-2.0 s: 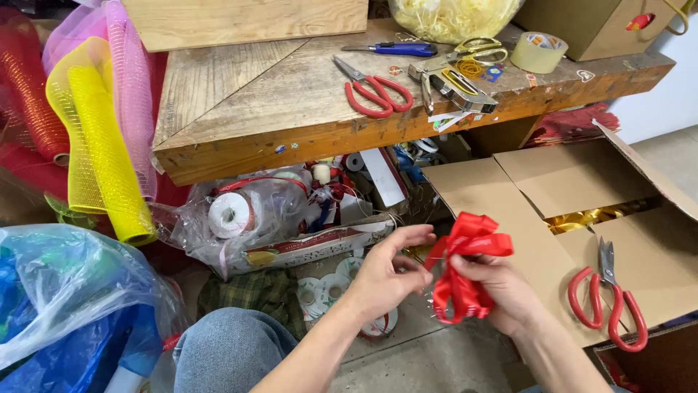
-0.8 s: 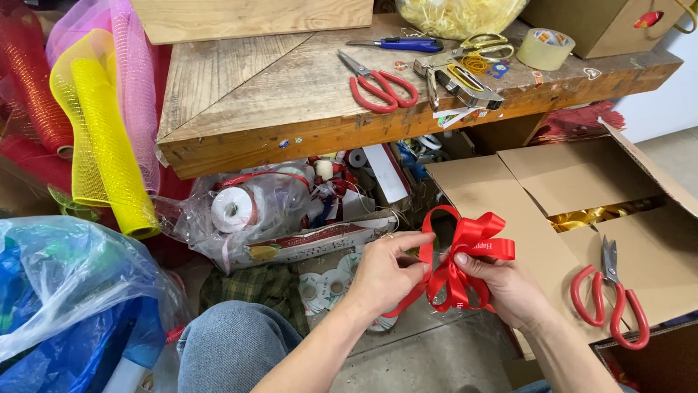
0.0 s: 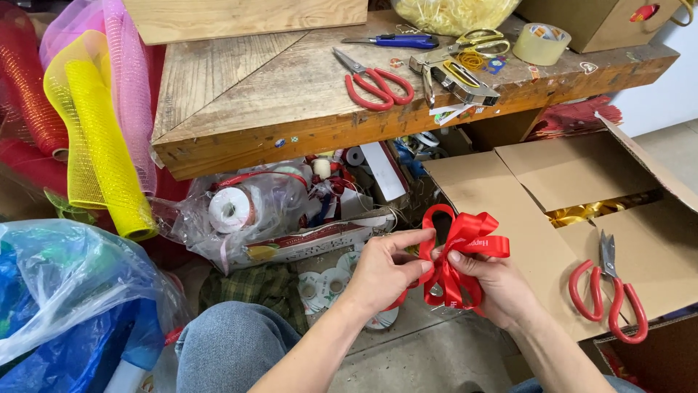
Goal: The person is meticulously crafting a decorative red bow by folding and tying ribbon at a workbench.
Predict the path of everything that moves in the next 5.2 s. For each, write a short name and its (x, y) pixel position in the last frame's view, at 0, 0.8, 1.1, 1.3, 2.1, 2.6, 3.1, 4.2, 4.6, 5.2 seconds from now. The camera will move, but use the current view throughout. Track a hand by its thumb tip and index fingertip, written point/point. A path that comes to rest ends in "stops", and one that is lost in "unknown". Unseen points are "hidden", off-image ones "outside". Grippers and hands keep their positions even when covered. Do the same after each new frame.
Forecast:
red ribbon bow: (454, 257) (449, 262) (515, 215) (608, 198) (427, 336) (430, 266) (452, 254) (442, 256) (442, 255) (437, 259)
left hand: (430, 264)/(436, 232) (426, 271)/(433, 229) (441, 275)/(434, 242) (438, 274)/(433, 276) (451, 277)/(455, 317) (403, 225)/(413, 223) (412, 247)/(416, 235) (420, 261)/(425, 234) (418, 260)/(423, 229) (418, 266)/(434, 246)
right hand: (450, 254)/(440, 249) (432, 261)/(426, 256) (490, 216)/(497, 220) (601, 207)/(608, 204) (423, 360)/(427, 350) (430, 276)/(425, 269) (444, 254)/(439, 250) (438, 252)/(428, 247) (435, 252)/(432, 250) (426, 263)/(424, 249)

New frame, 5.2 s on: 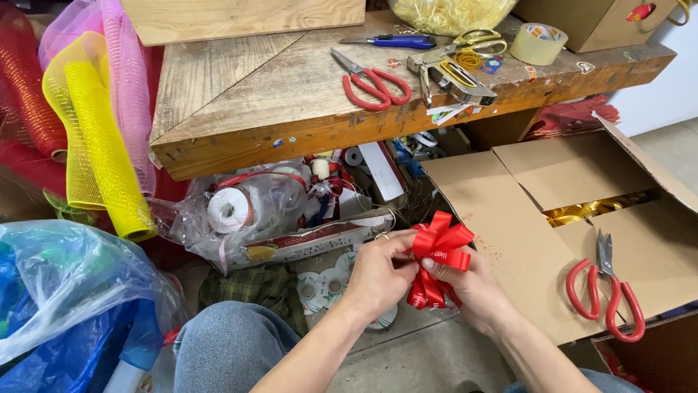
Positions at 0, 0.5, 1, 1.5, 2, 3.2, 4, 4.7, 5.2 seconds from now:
red ribbon bow: (435, 259) (438, 255) (436, 258) (438, 263) (402, 235) (346, 202) (357, 199) (349, 196) (344, 193)
red-handled scissors: (605, 284) (605, 284) (605, 284) (605, 284) (605, 284) (605, 284) (605, 284) (604, 286) (597, 227)
gold twist tie: hidden hidden hidden hidden hidden (423, 170) (419, 256) hidden hidden
left hand: (416, 266)/(432, 245) (418, 257)/(422, 252) (425, 257)/(422, 253) (437, 266)/(421, 254) (405, 235)/(396, 228) (354, 197)/(346, 200) (360, 203)/(356, 196) (345, 200)/(339, 194) (341, 195)/(331, 191)
right hand: (425, 262)/(422, 248) (428, 256)/(426, 253) (428, 254)/(422, 251) (428, 258)/(428, 256) (440, 236)/(434, 229) (428, 207)/(417, 204) (427, 295)/(429, 296) (578, 284)/(608, 301) (593, 236)/(596, 226)

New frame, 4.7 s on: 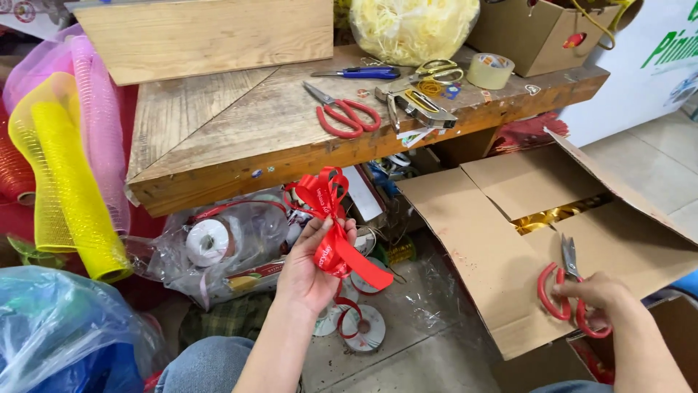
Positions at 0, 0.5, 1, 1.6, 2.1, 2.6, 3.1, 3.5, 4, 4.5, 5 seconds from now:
red ribbon bow: (332, 221) (327, 218) (305, 212) (326, 221) (332, 223) (353, 230) (362, 237) (370, 247) (396, 262) stops
red-handled scissors: (573, 287) (559, 233) (420, 332) (435, 311) (584, 270) (580, 286) stops
gold twist tie: hidden hidden hidden hidden hidden hidden hidden (407, 282) (422, 257) (412, 263) (403, 259)
left hand: (329, 224)/(322, 219) (324, 220)/(314, 217) (303, 213)/(296, 213) (324, 222)/(316, 220) (330, 226)/(326, 220) (350, 233)/(350, 226) (361, 241)/(362, 231) (372, 248)/(363, 245) (397, 267)/(388, 259) (392, 260)/(382, 256) (395, 262)/(381, 256)
right hand: (551, 287)/(579, 301) (557, 242)/(560, 232) (462, 321)/(389, 336) (444, 294)/(403, 312) (576, 256)/(590, 278) (411, 286)/(393, 285) (419, 275)/(405, 270) (452, 284)/(448, 293) (439, 259)/(430, 256) (426, 268)/(418, 264) (424, 266)/(416, 257)

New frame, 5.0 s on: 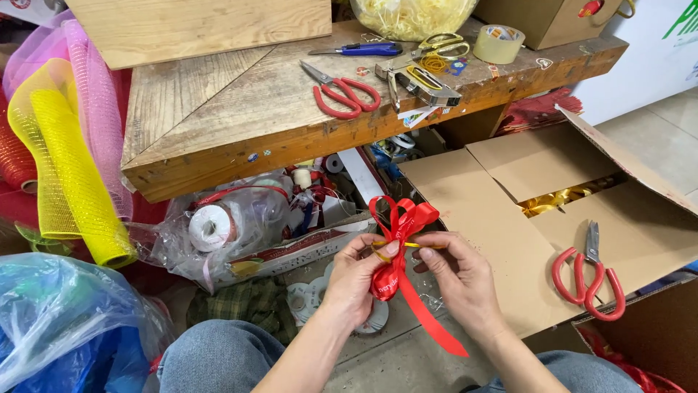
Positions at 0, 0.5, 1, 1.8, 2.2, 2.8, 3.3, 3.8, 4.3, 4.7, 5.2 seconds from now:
red ribbon bow: (397, 245) (405, 249) (405, 253) (406, 249) (404, 250) (416, 258) (427, 265) (418, 252) (420, 259) stops
gold twist tie: (404, 245) (402, 282) (426, 256) (413, 245) (411, 250) (428, 250) (445, 244) (425, 253) (419, 257) (431, 279) (422, 258)
left hand: (395, 247)/(381, 241) (390, 267)/(395, 259) (403, 260)/(407, 252) (402, 246)/(401, 237) (401, 248)/(400, 239) (415, 259)/(413, 245) (428, 270)/(432, 254) (412, 258)/(412, 250) (416, 265)/(414, 260) stops
right hand: (425, 252)/(416, 242) (399, 267)/(387, 259) (415, 259)/(409, 254) (421, 258)/(421, 243) (424, 266)/(419, 263) (433, 258)/(429, 257) (445, 240)/(446, 246) (455, 241)/(453, 235) (430, 261)/(428, 258) (432, 262)/(432, 261) (437, 263)/(438, 262)

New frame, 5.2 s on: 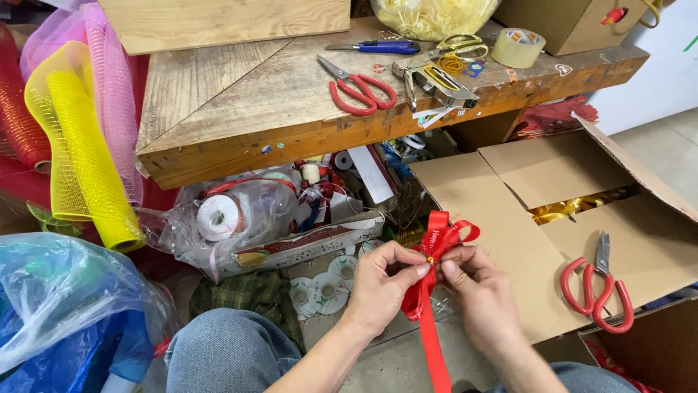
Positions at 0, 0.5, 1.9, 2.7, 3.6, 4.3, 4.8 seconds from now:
red ribbon bow: (432, 262) (418, 250) (428, 267) (419, 256) (427, 253) (437, 275) (427, 268)
gold twist tie: (432, 260) (431, 249) (429, 264) (430, 243) (420, 244) (437, 260) (430, 249)
left hand: (426, 267)/(423, 263) (414, 255)/(408, 250) (421, 270)/(421, 266) (414, 265)/(408, 254) (412, 255)/(405, 252) (431, 269)/(439, 270) (423, 263)/(415, 236)
right hand: (446, 265)/(447, 265) (459, 265)/(494, 228) (442, 265)/(443, 263) (580, 251)/(570, 254) (449, 240)/(440, 236) (454, 233)/(424, 225) (464, 233)/(459, 230)

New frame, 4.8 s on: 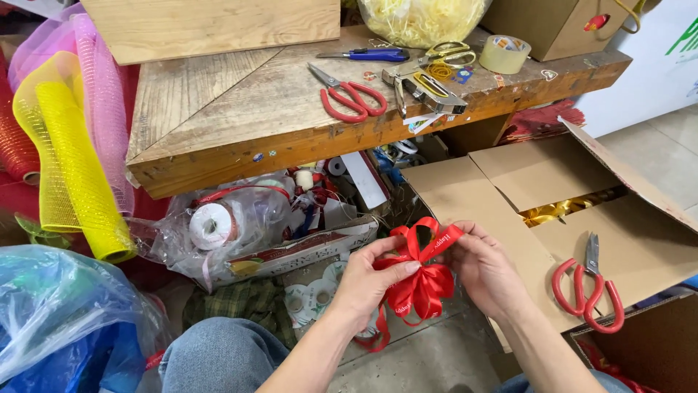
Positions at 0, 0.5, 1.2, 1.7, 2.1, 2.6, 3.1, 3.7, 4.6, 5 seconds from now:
red ribbon bow: (420, 271) (419, 267) (418, 264) (415, 268) (419, 274) (419, 280) (423, 276) (416, 255) (412, 262) (414, 266)
left hand: (415, 265)/(407, 239) (405, 245)/(393, 244) (426, 280)/(421, 258) (402, 244)/(414, 247) (413, 259)/(406, 256) (431, 287)/(428, 261) (419, 274)/(419, 248) (387, 254)/(390, 232) (403, 253)/(398, 248) (405, 271)/(404, 265)
right hand: (455, 235)/(451, 233) (436, 249)/(431, 240) (417, 258)/(417, 242) (446, 243)/(430, 234) (448, 234)/(429, 230) (443, 237)/(424, 232) (438, 251)/(427, 229) (428, 260)/(420, 241) (423, 265)/(408, 250) (428, 247)/(426, 252)

